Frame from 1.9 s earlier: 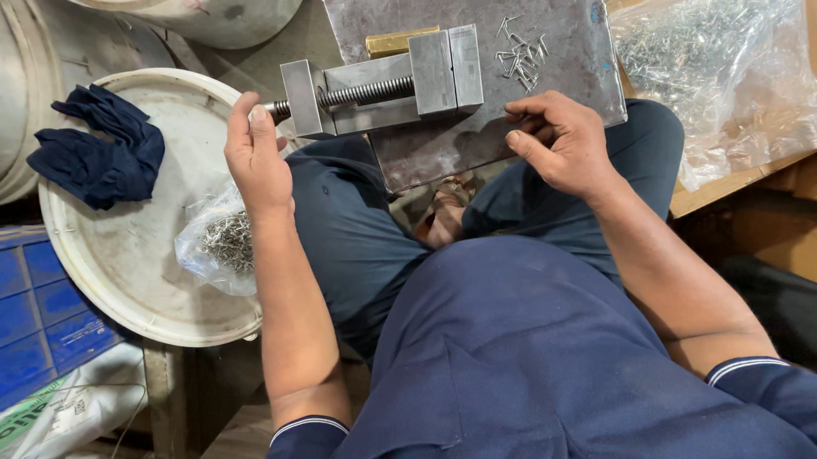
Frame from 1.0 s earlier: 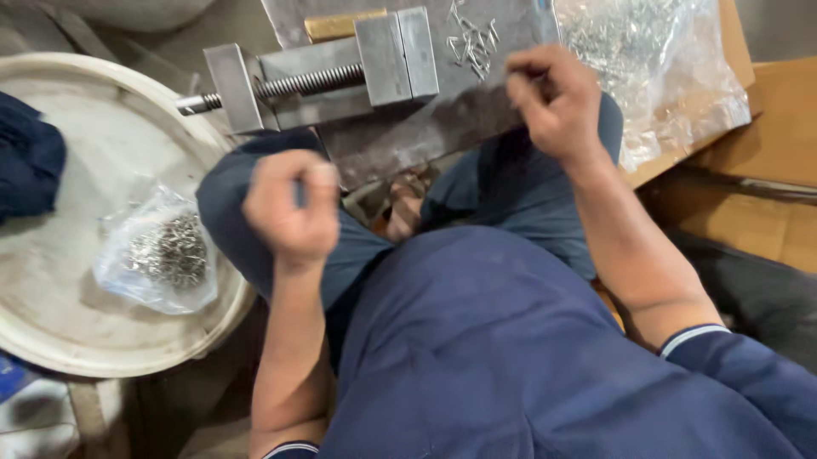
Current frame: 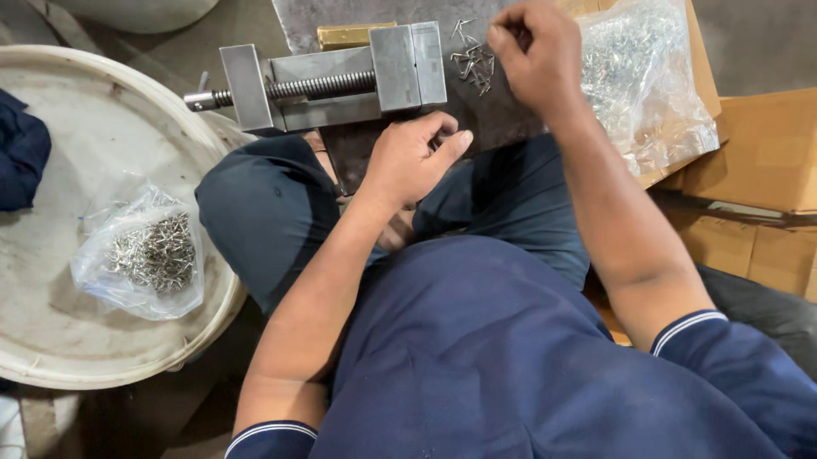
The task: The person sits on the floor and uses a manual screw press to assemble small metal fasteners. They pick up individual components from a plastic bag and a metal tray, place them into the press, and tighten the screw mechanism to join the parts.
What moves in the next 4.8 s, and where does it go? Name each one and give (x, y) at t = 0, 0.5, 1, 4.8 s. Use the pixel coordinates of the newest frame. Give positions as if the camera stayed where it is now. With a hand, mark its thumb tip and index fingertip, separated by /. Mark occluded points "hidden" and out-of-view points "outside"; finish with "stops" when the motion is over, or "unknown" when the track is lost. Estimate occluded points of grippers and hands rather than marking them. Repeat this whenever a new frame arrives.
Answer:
small bent metal pin: (493, 24) (457, 122) (434, 58) hidden
left hand: (468, 138)/(455, 135) (457, 128)/(454, 136) (463, 139)/(462, 138) (441, 137)/(431, 129)
right hand: (494, 29)/(498, 19) (466, 118)/(468, 114) (462, 56)/(465, 53) (493, 62)/(500, 63)

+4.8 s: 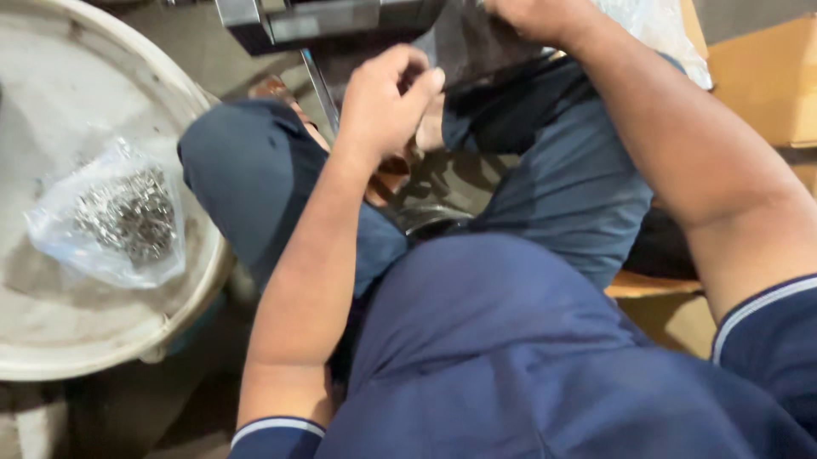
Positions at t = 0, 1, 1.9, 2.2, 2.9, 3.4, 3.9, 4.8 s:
left hand: (437, 76)/(426, 71) (507, 81)/(494, 68) (504, 78)/(489, 68) (506, 70)/(489, 63) (499, 23)/(509, 33) (530, 59)/(510, 58) (512, 59)/(493, 59) (505, 64)/(484, 67)
right hand: (492, 8)/(500, 10) outside outside outside outside outside outside outside

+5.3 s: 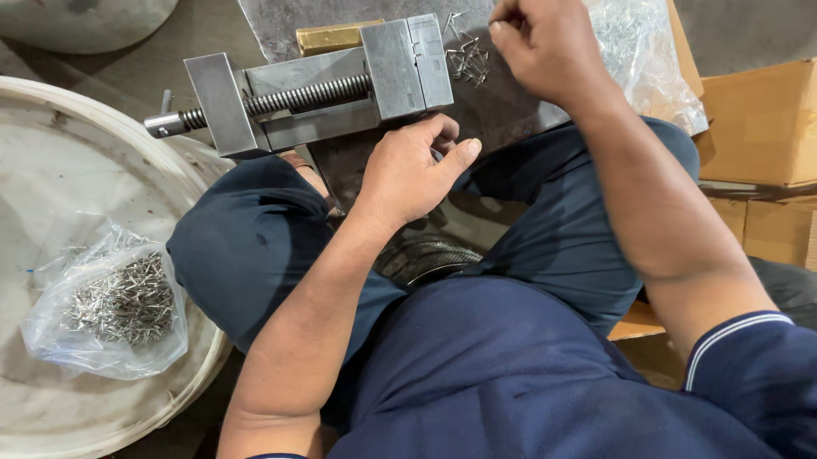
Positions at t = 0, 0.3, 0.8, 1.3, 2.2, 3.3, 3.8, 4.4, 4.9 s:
small bent metal pin: (492, 23) (494, 112) (480, 106) (459, 44) (449, 42) stops
left hand: (478, 146)/(457, 141) (499, 132)/(505, 121) (469, 138)/(470, 119) (484, 140)/(458, 146) (485, 147)/(452, 142) (500, 150)/(480, 142) (506, 140)/(482, 134) (500, 120)/(479, 113) (502, 120)/(480, 115)
right hand: (501, 28)/(502, 21) (502, 93)/(510, 91) (500, 112)/(496, 97) (480, 40)/(486, 38) (525, 8)/(525, 2) (472, 82)/outside (509, 89)/(517, 39) (569, 74)/(562, 66) (550, 103)/(560, 84)

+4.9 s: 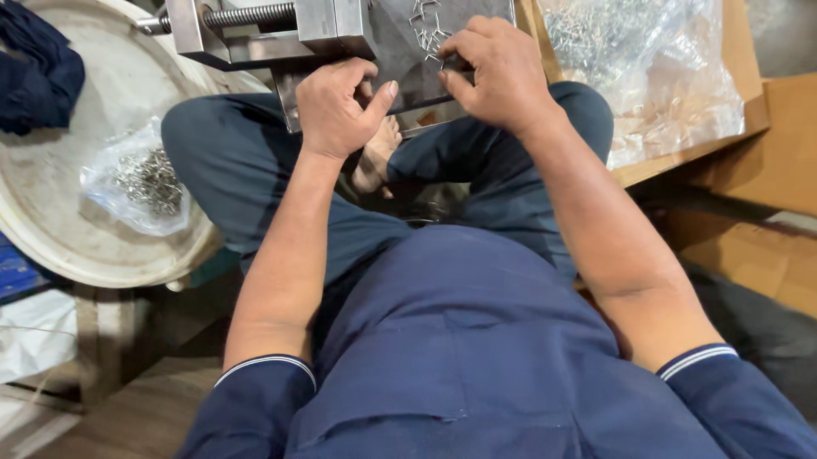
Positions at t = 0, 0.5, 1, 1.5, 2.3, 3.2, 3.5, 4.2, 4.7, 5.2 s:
small bent metal pin: hidden hidden (393, 46) (358, 72) (343, 70) (338, 63) (324, 62) (243, 21) outside outside
left hand: (394, 86)/(374, 78) (395, 78)/(373, 73) (375, 97)/(362, 92) (388, 107)/(375, 55) (378, 90)/(373, 69) (372, 81)/(365, 87) (375, 82)/(382, 75) (344, 60)/(362, 72) (335, 56)/(353, 68) (325, 51)/(346, 66)
right hand: (444, 75)/(449, 56) (442, 64)/(457, 51) (423, 42)/(436, 39) (404, 78)/(409, 77) (394, 80)/(403, 76) (406, 83)/(411, 73) (401, 81)/(406, 73) (356, 33)/(367, 33) outside (377, 4)/outside

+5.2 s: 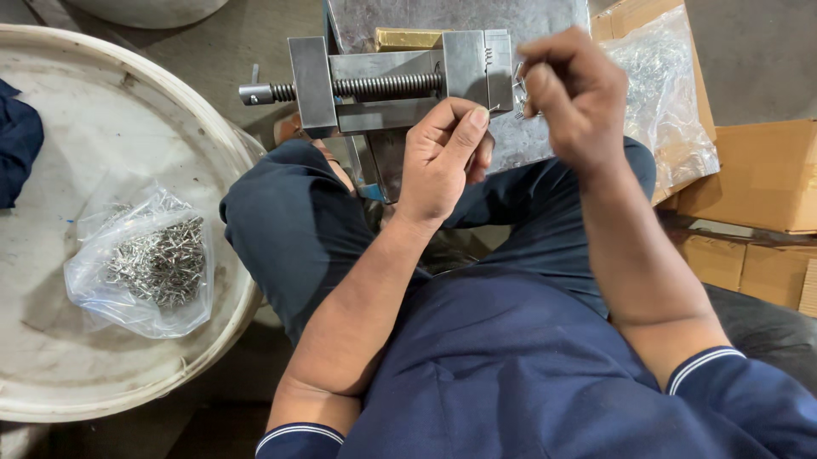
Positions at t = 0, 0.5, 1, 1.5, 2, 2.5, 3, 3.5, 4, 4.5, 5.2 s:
small bent metal pin: (493, 108) (509, 40) (489, 49) (489, 45) (490, 40) stops
small bent metal pin: hidden hidden hidden hidden (524, 106) (519, 117) (519, 129) (519, 128) (519, 118) (496, 35) (489, 32)
left hand: (477, 113)/(490, 126) (507, 129)/(507, 144) (506, 132)/(501, 156) (490, 126)/(484, 138) (495, 133)/(488, 147) (511, 132)/(517, 127) (508, 136)/(511, 143) (507, 137)/(515, 143) (501, 127)/(505, 141) stops
right hand: (532, 72)/(526, 57) (519, 42)/(522, 37) (509, 50)/(502, 45) (540, 105)/(542, 94) (513, 114)/(523, 113) (519, 113)/(519, 112) (524, 117)/(523, 112) (526, 119)/(521, 115) (520, 118)/(522, 110) (499, 38)/(506, 33) (518, 51)/(513, 37)

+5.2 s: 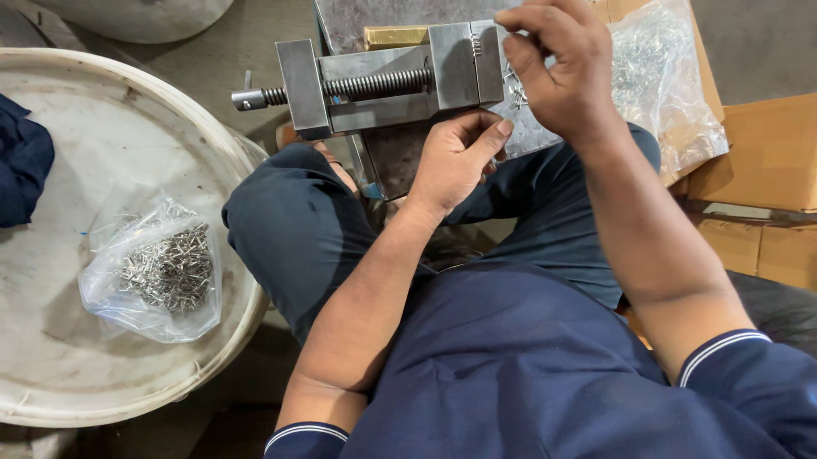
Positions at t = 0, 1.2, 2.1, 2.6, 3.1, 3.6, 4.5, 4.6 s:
small bent metal pin: hidden (526, 96) (522, 111) (486, 23) (475, 19) stops
small bent metal pin: hidden hidden (519, 123) (505, 114) (503, 111) (497, 103) stops
left hand: (509, 121)/(512, 137) (511, 126)/(505, 98) (509, 120)/(509, 143) (492, 108)/(495, 134) (489, 106)/(492, 134) (484, 98)/(495, 121) stops
right hand: (519, 44)/(513, 30) (537, 91)/(535, 102) (534, 105)/(532, 109) (506, 23)/(513, 22) (525, 27)/(521, 22) (508, 102)/(506, 97) (515, 101)/(509, 103) (517, 97)/(513, 106)

